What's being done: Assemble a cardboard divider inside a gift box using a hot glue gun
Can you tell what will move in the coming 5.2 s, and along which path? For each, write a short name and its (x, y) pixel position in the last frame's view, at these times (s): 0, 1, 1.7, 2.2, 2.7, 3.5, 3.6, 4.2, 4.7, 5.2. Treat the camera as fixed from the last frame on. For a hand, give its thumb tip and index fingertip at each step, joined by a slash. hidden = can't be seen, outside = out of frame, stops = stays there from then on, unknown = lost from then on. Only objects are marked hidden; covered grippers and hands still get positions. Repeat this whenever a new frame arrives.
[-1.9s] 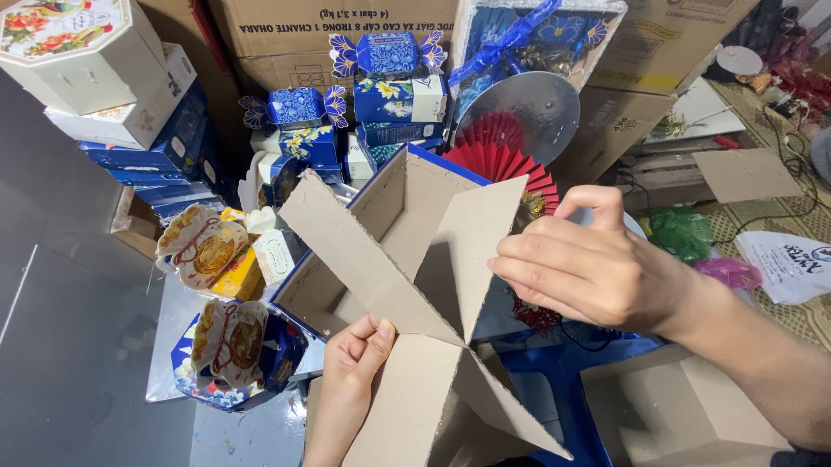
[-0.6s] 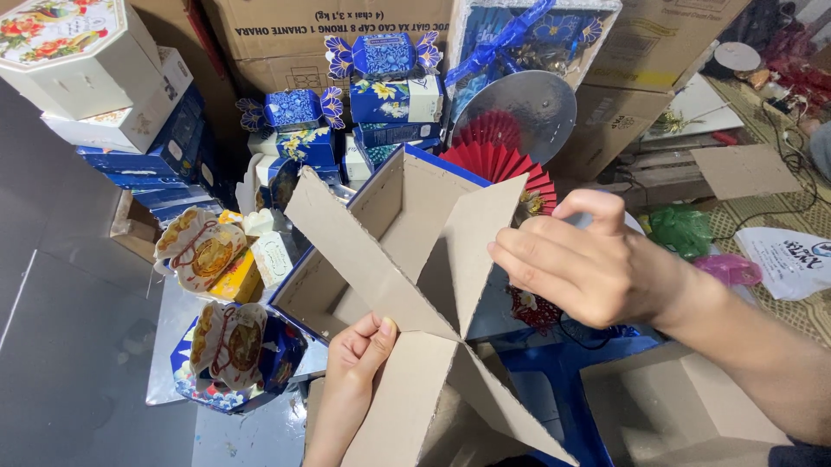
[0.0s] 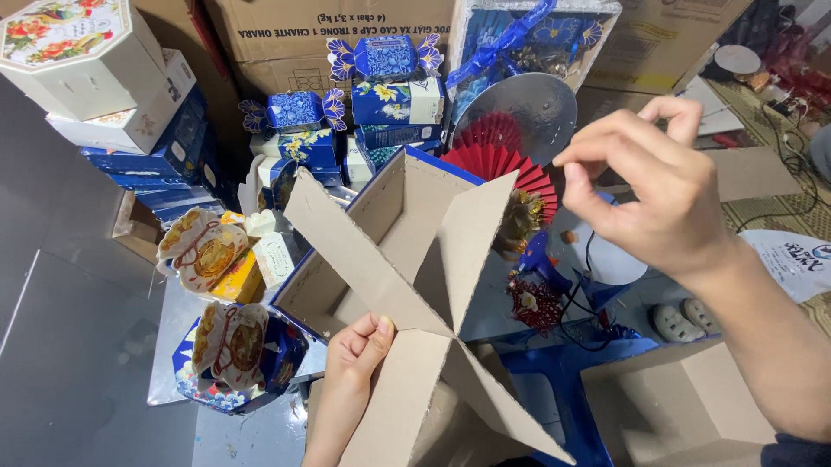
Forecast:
cross-shaped cardboard divider: (439, 324) (423, 312) (402, 299) (407, 302) (428, 312) (429, 314) stops
blue hot glue gun: (540, 262) (540, 262) (539, 254) (644, 207) (596, 312) (577, 321) (580, 322) (580, 324) (586, 315) (591, 310)
left hand: (391, 319)/(383, 355) (375, 313)/(375, 341) (360, 299)/(363, 329) (379, 300)/(384, 326) (399, 310)/(395, 346) (389, 314)/(387, 348) stops
right hand: (572, 150)/(569, 169) (577, 185)/(575, 175) (532, 269)/(547, 256) (644, 217)/(620, 213) (589, 349)/(557, 306) (561, 353)/(544, 317) (562, 353)/(545, 321) (560, 356)/(548, 329) (568, 347)/(556, 326) (573, 339)/(562, 330)

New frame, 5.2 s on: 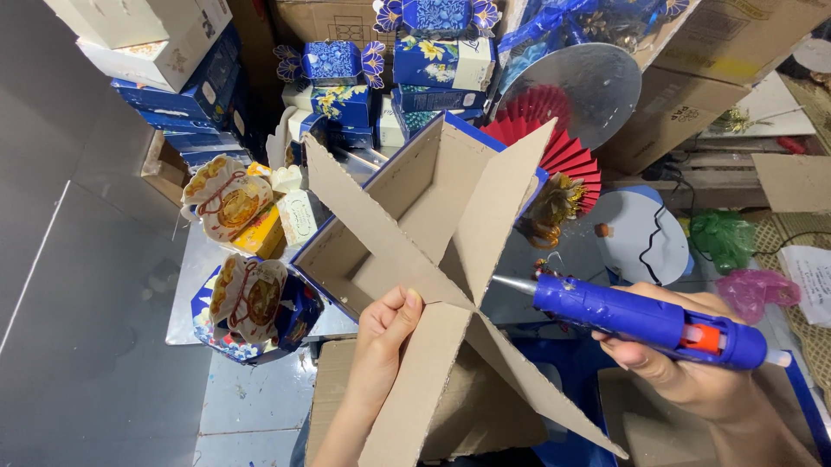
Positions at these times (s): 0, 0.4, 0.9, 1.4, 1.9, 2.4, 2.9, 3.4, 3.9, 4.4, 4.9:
blue hot glue gun: (639, 317) (625, 337) (635, 322) (636, 323) (649, 317) (651, 307) (650, 311) (651, 311) (652, 311) (660, 310) (667, 304)
right hand: (618, 346)/(601, 333) (607, 370)/(589, 320) (615, 352)/(600, 322) (614, 356)/(601, 321) (623, 346)/(614, 328) (627, 363)/(611, 327) (607, 342)/(605, 318) (606, 336)/(613, 341) (607, 338)/(619, 343) (613, 336)/(624, 339) (621, 325)/(633, 328)

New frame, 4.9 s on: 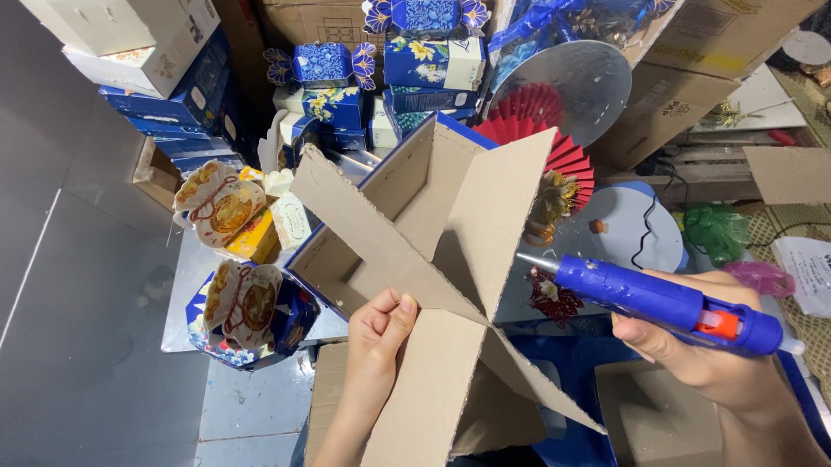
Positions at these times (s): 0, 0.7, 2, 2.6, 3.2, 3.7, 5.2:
cross-shaped cardboard divider: (469, 309) (470, 311) (471, 318) (470, 318) (459, 317) (461, 319) (475, 328)
blue hot glue gun: (660, 301) (668, 298) (667, 293) (666, 301) (639, 318) (667, 280) (679, 312)
right hand: (615, 323)/(627, 326) (618, 321)/(644, 340) (617, 313)/(643, 339) (619, 324)/(635, 334) (601, 360)/(594, 322) (620, 300)/(624, 310) (635, 339)/(650, 334)

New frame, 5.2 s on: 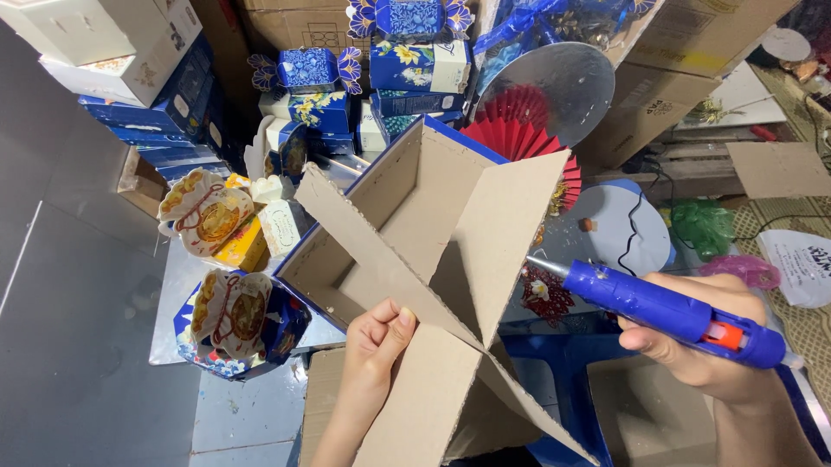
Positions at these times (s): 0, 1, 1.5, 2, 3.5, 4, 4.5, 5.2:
blue hot glue gun: (663, 310) (671, 306) (672, 303) (674, 302) (679, 294) (684, 293) (691, 287) (696, 288)
right hand: (622, 339)/(636, 333) (627, 334)/(644, 334) (628, 332)/(645, 332) (628, 331)/(647, 331) (633, 320)/(643, 316) (635, 320)/(652, 323) (640, 312)/(652, 305) (641, 312)/(656, 306)

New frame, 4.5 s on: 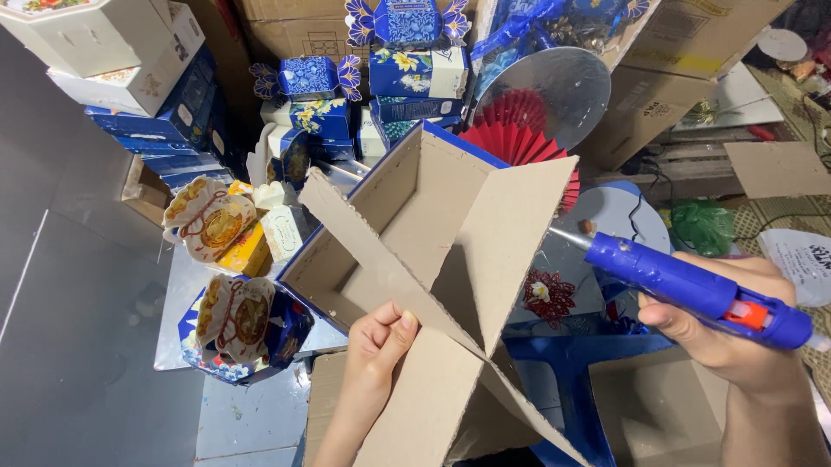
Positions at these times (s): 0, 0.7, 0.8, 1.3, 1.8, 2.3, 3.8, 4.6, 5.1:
cross-shaped cardboard divider: (467, 339) (466, 345) (466, 346) (461, 357) stops
blue hot glue gun: (686, 285) (692, 284) (699, 281) (737, 285) (702, 286) (698, 289) (708, 288) (721, 271) (729, 261)
right hand: (636, 310)/(648, 303) (637, 310)/(652, 305) (642, 305)/(657, 302) (675, 328)/(640, 264) (646, 317)/(645, 299) (641, 317)/(647, 314) (643, 312)/(666, 323) (656, 290)/(667, 299) (660, 276)/(671, 299)

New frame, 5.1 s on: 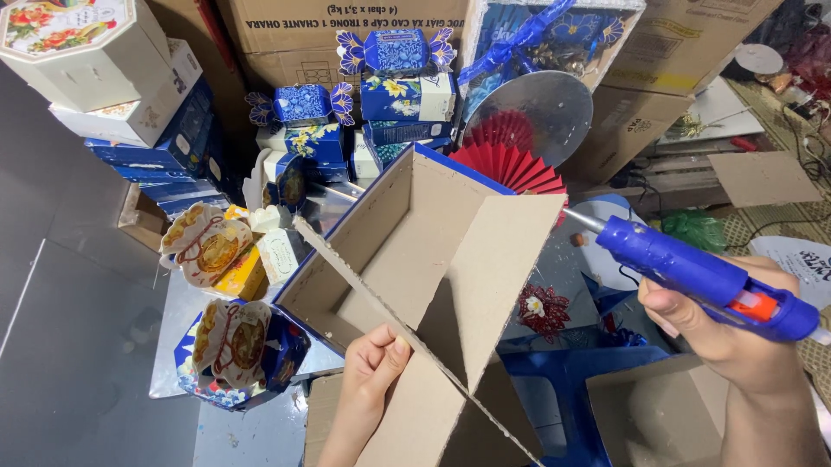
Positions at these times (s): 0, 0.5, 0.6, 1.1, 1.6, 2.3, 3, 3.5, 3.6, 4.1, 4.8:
cross-shaped cardboard divider: (453, 376) (453, 378) (453, 378) (423, 350) (291, 309) (269, 294) (71, 315) (126, 371) (135, 378) (54, 372) (179, 337)
blue hot glue gun: (699, 275) (695, 280) (695, 280) (706, 230) (579, 274) (544, 271) stops
open blue-edged gift box: (396, 256) (396, 256) (396, 256) (396, 256) (396, 256) (396, 256) (399, 259) (407, 261) stops
left hand: (409, 338)/(398, 369) (410, 338)/(398, 371) (410, 339)/(402, 368) (384, 327)/(390, 350) (302, 317)/(289, 351) (222, 303)/(222, 344) outside (50, 433)/(63, 419) (56, 433)/(61, 402) (31, 379)/(57, 356) (96, 349)/(116, 353)
right hand: (643, 289)/(656, 311) (641, 297)/(654, 311) (640, 296)/(654, 307) (661, 234)/(661, 266) (564, 286)/(569, 288) (586, 274)/(586, 272) (483, 236)/(508, 238) (488, 259)/(492, 282) (502, 252)/(488, 289) (504, 303)/(505, 297) (522, 200)/(538, 217)

